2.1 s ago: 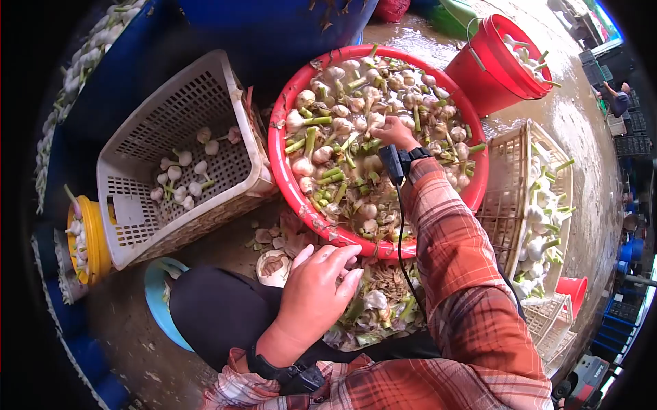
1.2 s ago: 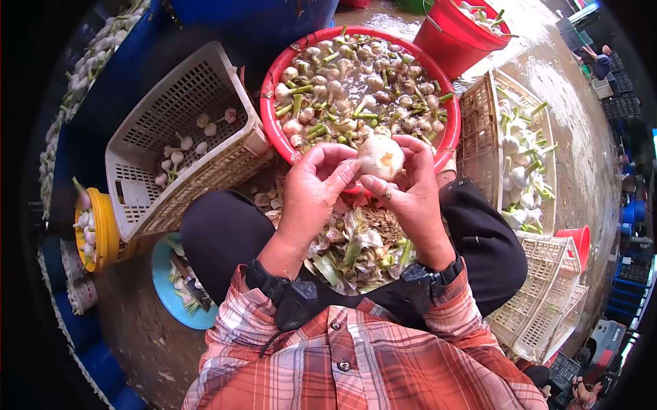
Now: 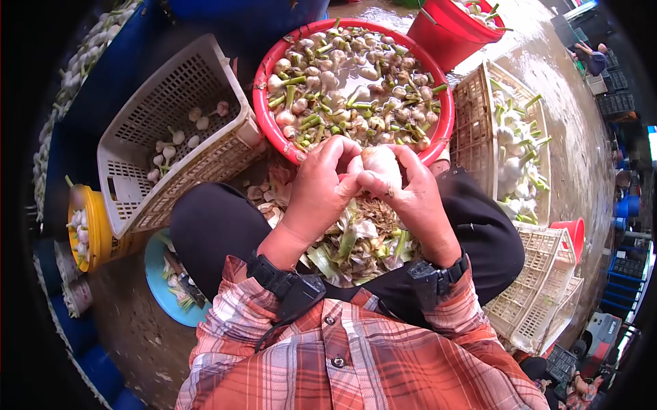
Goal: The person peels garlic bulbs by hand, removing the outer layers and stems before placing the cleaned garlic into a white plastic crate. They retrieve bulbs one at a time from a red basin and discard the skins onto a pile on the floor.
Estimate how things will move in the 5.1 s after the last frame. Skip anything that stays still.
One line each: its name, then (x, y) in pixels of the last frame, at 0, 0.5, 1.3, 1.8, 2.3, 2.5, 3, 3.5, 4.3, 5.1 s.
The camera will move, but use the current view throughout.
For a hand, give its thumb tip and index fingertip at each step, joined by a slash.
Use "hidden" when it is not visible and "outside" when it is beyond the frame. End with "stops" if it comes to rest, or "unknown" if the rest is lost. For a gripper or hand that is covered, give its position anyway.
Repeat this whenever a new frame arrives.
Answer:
large garlic bulb with green stem: (379, 169) (365, 154) (395, 163) (399, 140) hidden hidden hidden hidden hidden hidden
small garlic bulb with green stem: hidden hidden hidden hidden hidden (377, 121) (364, 114) (357, 142) (372, 171) (372, 164)
strip of garlic skin: hidden hidden hidden (357, 198) (346, 199) (334, 184) (337, 184) (325, 159) (339, 186) (347, 182)
left hand: (356, 158)/(351, 156) (336, 147)/(339, 145) (381, 177)/(382, 149) (363, 187)/(372, 150) (330, 197)/(363, 167) (330, 174)/(337, 173) (335, 177)/(356, 136) (340, 140)/(346, 132) (347, 177)/(351, 162) (348, 160)/(345, 159)
right hand: (363, 180)/(379, 153) (370, 169)/(388, 145) (403, 160)/(401, 160) (419, 136)/(399, 133) (399, 76)/(398, 78) (375, 96)/(377, 87) (352, 112)/(356, 113) (361, 149)/(363, 133) (371, 180)/(376, 162) (375, 170)/(376, 146)

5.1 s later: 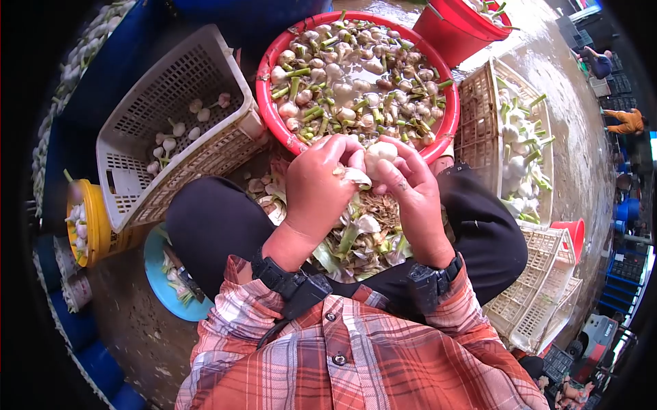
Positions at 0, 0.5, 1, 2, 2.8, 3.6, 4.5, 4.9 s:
small garlic bulb with green stem: (380, 159) (395, 169) (392, 166) (387, 168) (395, 165) (379, 159) (394, 176) (402, 159)
strip of garlic skin: (354, 176) (362, 186) (351, 182) (357, 184) (367, 184) (350, 164) (360, 193) (365, 200)
left hand: (356, 154)/(353, 153) (365, 174)/(379, 158) (370, 175)/(368, 167) (366, 182)/(366, 166) (385, 175)/(388, 169) (364, 152)/(369, 145) (375, 188)/(375, 175) (375, 200)/(373, 188)
right hand: (384, 165)/(384, 140) (415, 167)/(396, 151) (412, 163)/(387, 142) (384, 180)/(393, 155) (395, 187)/(405, 155) (384, 171)/(385, 145) (390, 170)/(400, 177) (424, 161)/(423, 158)

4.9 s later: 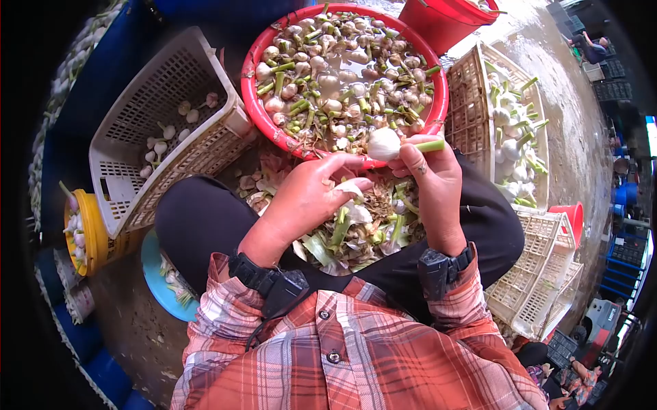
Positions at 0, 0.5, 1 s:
small garlic bulb with green stem: (385, 145) (359, 154) (365, 156)
strip of garlic skin: (349, 189) (333, 153) (348, 170)
left hand: (359, 188)/(357, 176) (339, 150)/(341, 146) (357, 160)/(357, 155)
right hand: (406, 145)/(406, 142) (375, 167)/(380, 158) (385, 147)/(392, 157)

